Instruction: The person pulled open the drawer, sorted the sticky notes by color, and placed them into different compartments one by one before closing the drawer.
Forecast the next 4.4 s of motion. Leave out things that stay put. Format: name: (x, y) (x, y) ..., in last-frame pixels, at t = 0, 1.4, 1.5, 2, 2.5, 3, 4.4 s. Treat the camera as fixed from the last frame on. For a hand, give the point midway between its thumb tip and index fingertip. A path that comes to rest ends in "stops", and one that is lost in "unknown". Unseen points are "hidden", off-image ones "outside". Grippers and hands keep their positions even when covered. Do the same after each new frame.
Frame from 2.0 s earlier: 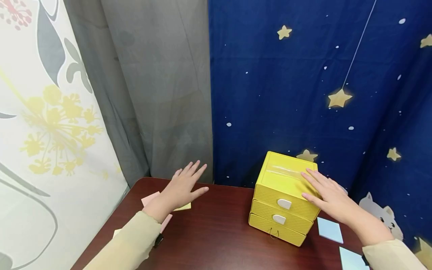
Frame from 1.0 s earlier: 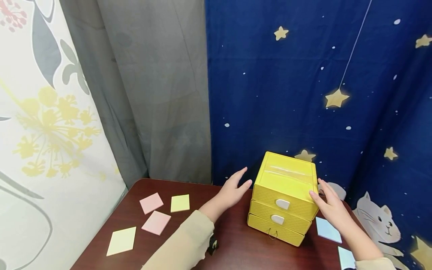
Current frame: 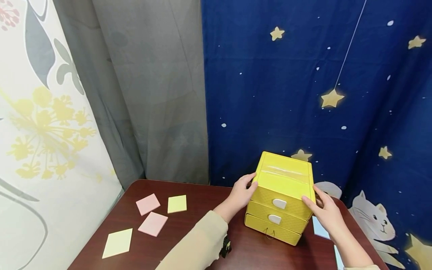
yellow three-drawer organizer: (281, 198) (272, 197) (270, 197) (261, 196) (255, 196) (249, 195) (239, 192)
yellow drawer with white handle: (279, 203) (273, 204) (272, 204) (262, 204) (256, 203) (251, 202) (240, 199)
left hand: (253, 177) (245, 181) (243, 181) (234, 182) (227, 182) (221, 182) (212, 180)
right hand: (306, 192) (297, 189) (295, 189) (285, 187) (277, 186) (271, 185) (260, 182)

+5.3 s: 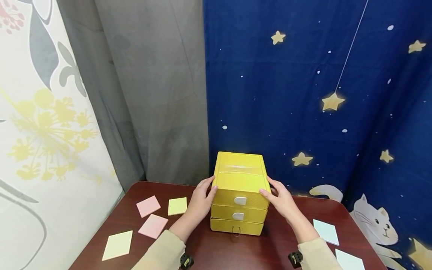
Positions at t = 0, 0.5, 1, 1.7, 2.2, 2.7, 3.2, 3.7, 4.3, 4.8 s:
left hand: (212, 181) (220, 191) (232, 201) (236, 204) (237, 203) (239, 201) (239, 201) (239, 203) (239, 210) (239, 214)
right hand: (260, 183) (260, 182) (255, 172) (253, 172) (258, 174) (258, 175) unknown

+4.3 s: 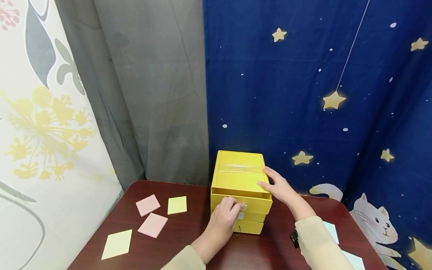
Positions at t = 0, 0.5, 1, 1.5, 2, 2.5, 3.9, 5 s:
yellow drawer with white handle: (241, 202) (241, 204) (241, 206) (241, 208) (241, 209) stops
left hand: (239, 210) (239, 213) (239, 217) (240, 220) (240, 221) (240, 223) (240, 227) (217, 224)

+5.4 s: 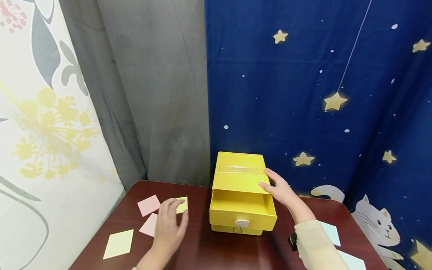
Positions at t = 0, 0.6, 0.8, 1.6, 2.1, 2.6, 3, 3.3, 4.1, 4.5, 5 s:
pink sticky note pad: (150, 225) (150, 225) (150, 225) (159, 223) (161, 220) (164, 219) (167, 220) (169, 216) (187, 201) (197, 196) (220, 197)
left hand: (181, 206) (164, 211) (161, 214) (152, 221) (150, 224) (154, 215) (155, 214) (158, 216) (168, 209) (172, 207) (185, 203)

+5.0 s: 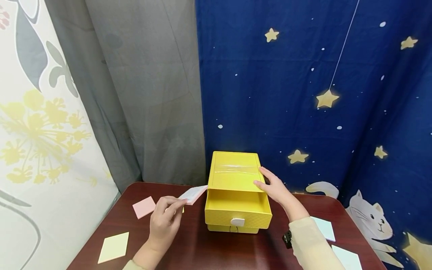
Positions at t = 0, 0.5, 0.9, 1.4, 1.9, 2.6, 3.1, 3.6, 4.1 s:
pink sticky note pad: (192, 196) (203, 197) (210, 200) (219, 202) (226, 201) (229, 201) (230, 201) (229, 204) (229, 205)
left hand: (179, 204) (191, 207) (200, 207) (207, 208) (218, 205) (225, 202) stops

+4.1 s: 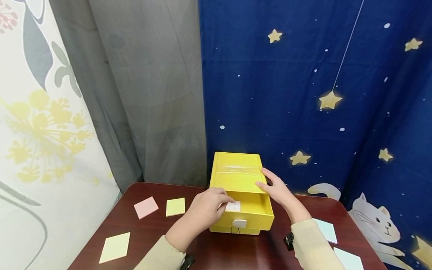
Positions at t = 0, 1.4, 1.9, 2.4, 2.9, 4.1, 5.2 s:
pink sticky note pad: (146, 208) (146, 208) (146, 208) (146, 208) (146, 208) (152, 210) (155, 212)
left hand: (227, 203) (211, 198) (192, 196) (168, 199) (152, 212) (146, 218) (145, 209)

